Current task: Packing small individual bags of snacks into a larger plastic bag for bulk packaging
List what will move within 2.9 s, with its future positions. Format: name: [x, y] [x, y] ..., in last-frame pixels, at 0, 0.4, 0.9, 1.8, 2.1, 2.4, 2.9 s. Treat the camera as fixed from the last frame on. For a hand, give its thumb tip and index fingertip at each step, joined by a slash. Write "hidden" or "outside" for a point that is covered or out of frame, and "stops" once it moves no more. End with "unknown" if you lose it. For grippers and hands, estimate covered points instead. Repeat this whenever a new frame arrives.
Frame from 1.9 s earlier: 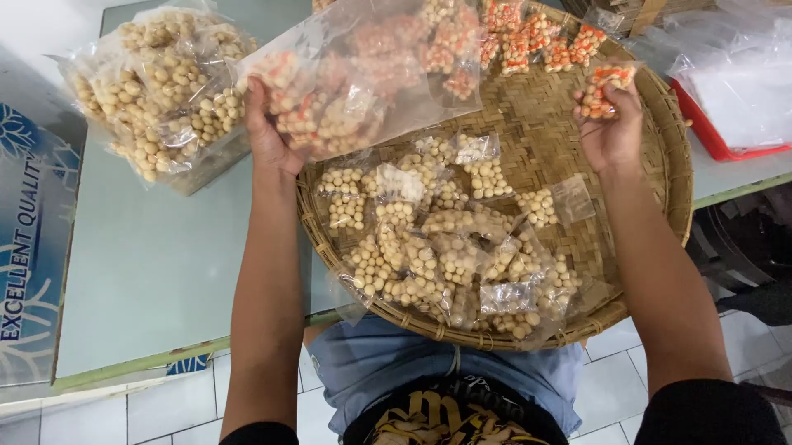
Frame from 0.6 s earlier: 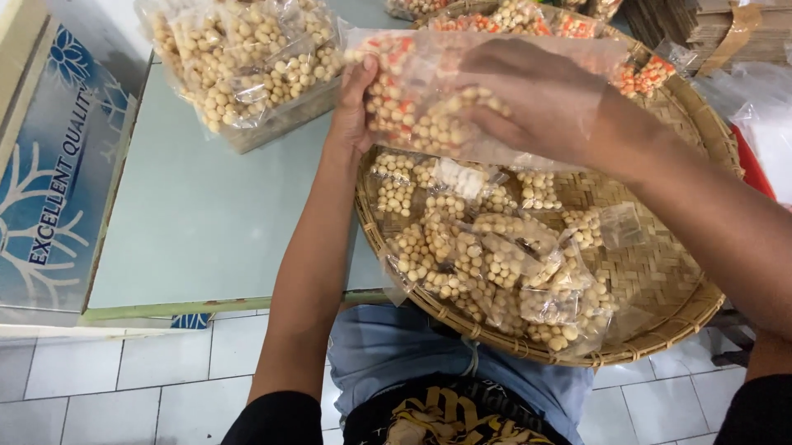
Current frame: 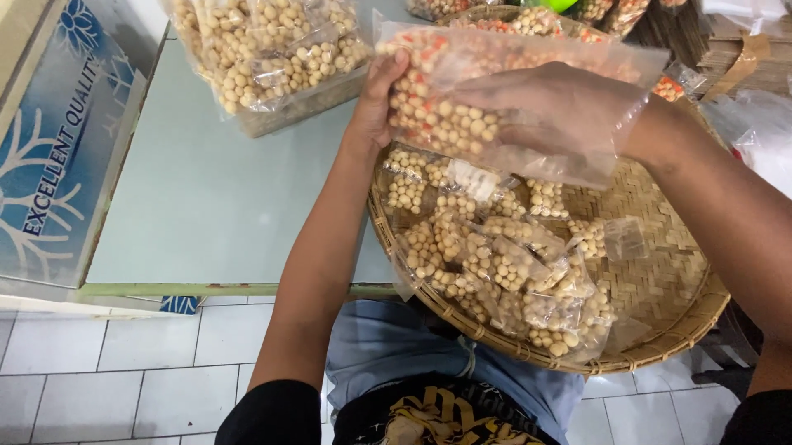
large clear plastic bag: [507, 101] [510, 103] [459, 59] [466, 64] [478, 62] [494, 70] [512, 93]
small orange-printed snack packet: [460, 124] [464, 123] [434, 77] [443, 83] [447, 86] [462, 99] [475, 112]
small orange-printed snack packet: hidden hidden hidden [559, 115] [594, 125] [632, 117] [632, 146]
left hand: [408, 62]/[423, 59] [411, 62]/[431, 59] [363, 29]/[385, 25] [366, 33]/[391, 26] [378, 36]/[402, 30] [397, 49]/[423, 45] [408, 55]/[433, 54]
right hand: [503, 126]/[449, 96] [486, 115]/[446, 91] [661, 9]/[663, 5] [548, 130]/[556, 117] [594, 135]/[594, 112] [643, 117]/[630, 106] [651, 129]/[638, 127]

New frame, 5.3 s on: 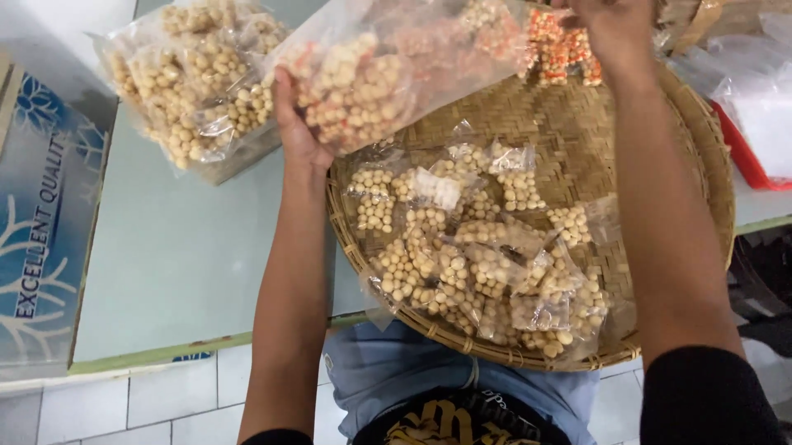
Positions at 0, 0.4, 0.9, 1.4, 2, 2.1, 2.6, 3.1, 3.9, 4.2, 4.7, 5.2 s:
large clear plastic bag: [390, 68] [391, 64] [396, 62] [388, 65] [398, 65] [394, 65] [394, 68] [426, 85] [465, 110] [472, 121] [465, 123] [466, 126]
small orange-printed snack packet: [627, 60] [627, 60] [642, 74] [657, 88] [659, 94] [655, 96] [659, 95] [661, 120] [600, 132] [457, 96] [419, 108] [429, 112]
left hand: [282, 73]/[318, 53] [277, 78]/[312, 53] [284, 74]/[321, 49] [309, 76]/[340, 42] [318, 80]/[345, 43] [315, 79]/[339, 46] [317, 82]/[340, 50] [323, 83]/[363, 70] [353, 97]/[379, 86] [366, 100]/[384, 109] [363, 100]/[389, 99] [369, 102]/[393, 112]

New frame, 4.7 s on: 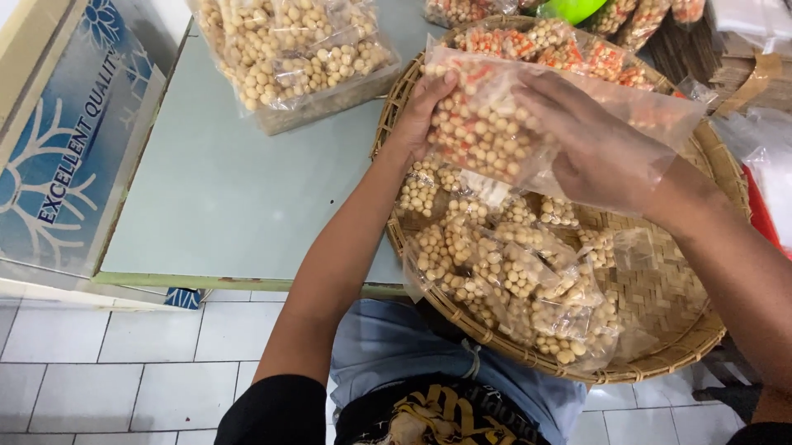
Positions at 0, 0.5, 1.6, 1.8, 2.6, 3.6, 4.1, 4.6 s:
large clear plastic bag: [551, 124] [551, 126] [538, 87] [542, 72] [628, 129] [610, 136] [589, 147] [573, 130]
small orange-printed snack packet: [514, 99] [520, 105] [493, 59] [507, 41] hidden hidden hidden hidden
left hand: [455, 82]/[471, 88] [461, 85]/[474, 101] [439, 58]/[459, 57] [450, 50]/[463, 49] [522, 102]/[523, 90] [547, 205]/[559, 133] [554, 187]/[550, 150] [553, 150]/[533, 135]
right hand: [557, 151]/[513, 87] [560, 117]/[556, 93] [662, 89]/[648, 76] [693, 97]/[737, 61] [656, 145]/[636, 122] [613, 142]/[608, 150] [563, 166]/[576, 163] [546, 202]/[562, 154]

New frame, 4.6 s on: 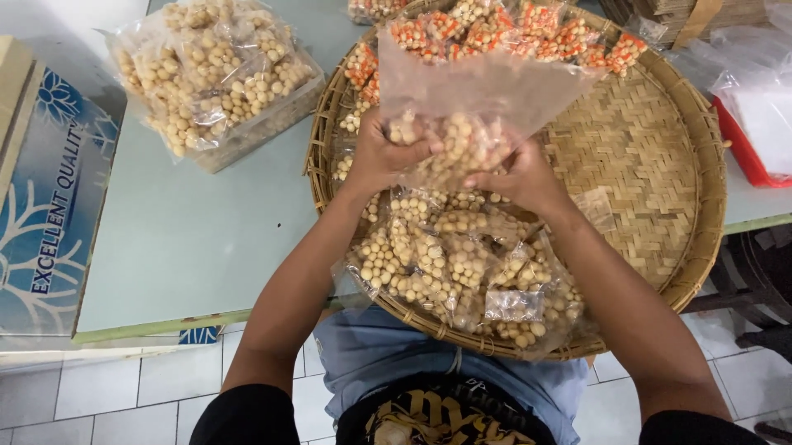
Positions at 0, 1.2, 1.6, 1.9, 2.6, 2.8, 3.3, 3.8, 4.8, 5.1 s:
large clear plastic bag: [470, 114] [402, 63] [296, 70] [293, 72] [293, 84] [290, 88] [291, 78] [293, 80] [320, 72] [324, 68]
small clear snack packet: [492, 189] [492, 189] [510, 189] [546, 179] [547, 176] [547, 176] [547, 176] hidden hidden hidden
small clear snack packet: hidden hidden hidden [528, 145] [570, 139] stops
small clear snack packet: hidden hidden [461, 151] [494, 139] [554, 119] stops
bunch of clear snack packets: [358, 192] [358, 192] [358, 192] [358, 192] [357, 201] [359, 215] [402, 202] [436, 192] stops
pile of clear snack packets: [460, 262] [460, 262] [460, 262] [460, 262] [460, 262] [460, 262] [499, 275] [525, 243] [568, 228] [567, 223]
left hand: [445, 141]/[422, 131] [326, 70]/[364, 53] [254, 70]/[295, 35] [247, 70]/[285, 38] [246, 73]/[284, 41] [245, 73]/[284, 41] [251, 74]/[290, 36] [252, 74]/[288, 36] [284, 79]/[315, 45] [290, 79]/[323, 45]
right hand: [470, 190]/[478, 137] [410, 143]/[412, 84] [477, 180]/[461, 140] [528, 166]/[505, 136] [337, 191]/[338, 172] [367, 276]/[329, 212] [436, 273]/[388, 241] [449, 297]/[412, 258] [528, 337]/[501, 282] [543, 298]/[523, 272]

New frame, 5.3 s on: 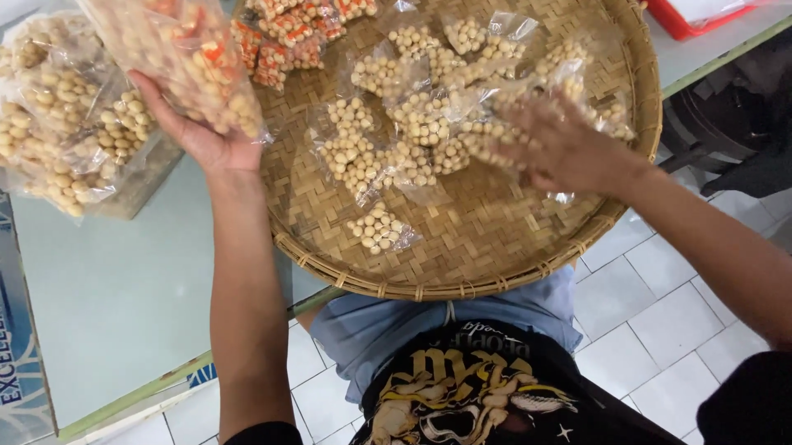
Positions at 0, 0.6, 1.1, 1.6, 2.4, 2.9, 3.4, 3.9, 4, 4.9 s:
large clear plastic bag: [179, 62] [179, 73] [160, 64] [167, 70] [162, 69] [162, 82] [163, 81] [165, 82] [161, 77] [152, 80]
small clear snack packet: [377, 227] [377, 227] [377, 227] [377, 227] [377, 227] [377, 227] [377, 227] [377, 227] [377, 227] [458, 125]
small clear snack packet: [375, 73] [375, 73] [368, 68] [400, 57] [390, 58] [505, 23] hidden hidden hidden hidden
bunch of clear snack packets: [364, 151] [364, 151] [364, 151] [364, 151] [364, 151] [364, 151] [339, 151] [461, 78] [463, 75] [446, 67]
pile of clear snack packets: [520, 121] [557, 85] [568, 91] [542, 96] [519, 95] [519, 95] [519, 95] [551, 78] [555, 73] [518, 94]
left hand: [140, 88]/[172, 31] [125, 88]/[157, 36] [119, 91]/[148, 36] [118, 87]/[153, 34] [117, 89]/[151, 37] [107, 92]/[145, 36] [109, 91]/[143, 37] [109, 89]/[145, 35] [107, 89]/[140, 35] [102, 92]/[134, 37]
right hand: [513, 178]/[483, 144] [434, 144]/[413, 112] [379, 77]/[359, 43] [481, 36]/[488, 29] [378, 96]/[358, 68] [524, 25]/[498, 22] [340, 222]/[306, 187] [433, 136]/[413, 112] [449, 134]/[413, 110] [438, 133]/[404, 113]

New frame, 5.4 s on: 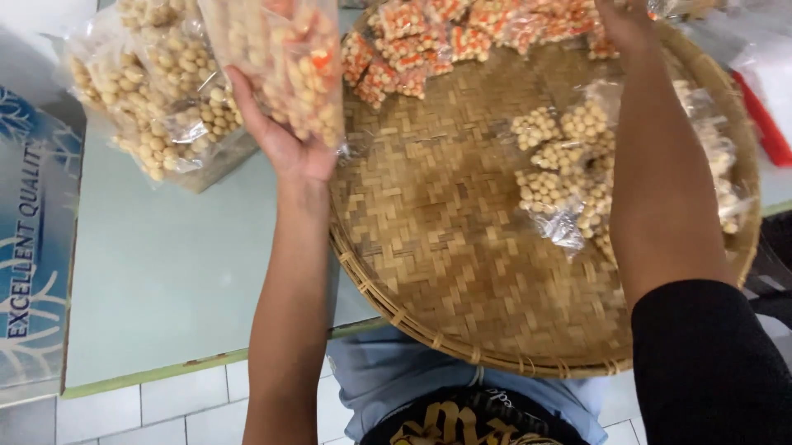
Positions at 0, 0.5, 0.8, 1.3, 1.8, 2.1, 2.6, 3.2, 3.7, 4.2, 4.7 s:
large clear plastic bag: [278, 64] [285, 80] [293, 75] [299, 62] [326, 48] [317, 51] [315, 51] [326, 51] [345, 49] [376, 37] [390, 21]
small orange-printed snack packet: hidden hidden hidden [574, 59] [581, 49] [569, 43] [590, 45] [583, 27] [601, 29] [611, 52] outside
left hand: [233, 78]/[267, 34] [233, 78]/[272, 30] [244, 79]/[279, 36] [249, 85]/[287, 38] [256, 84]/[299, 44] [257, 81]/[297, 38] [269, 83]/[297, 41] [278, 82]/[312, 42] [297, 76]/[327, 39] [307, 74]/[335, 50] [307, 71]/[338, 49]

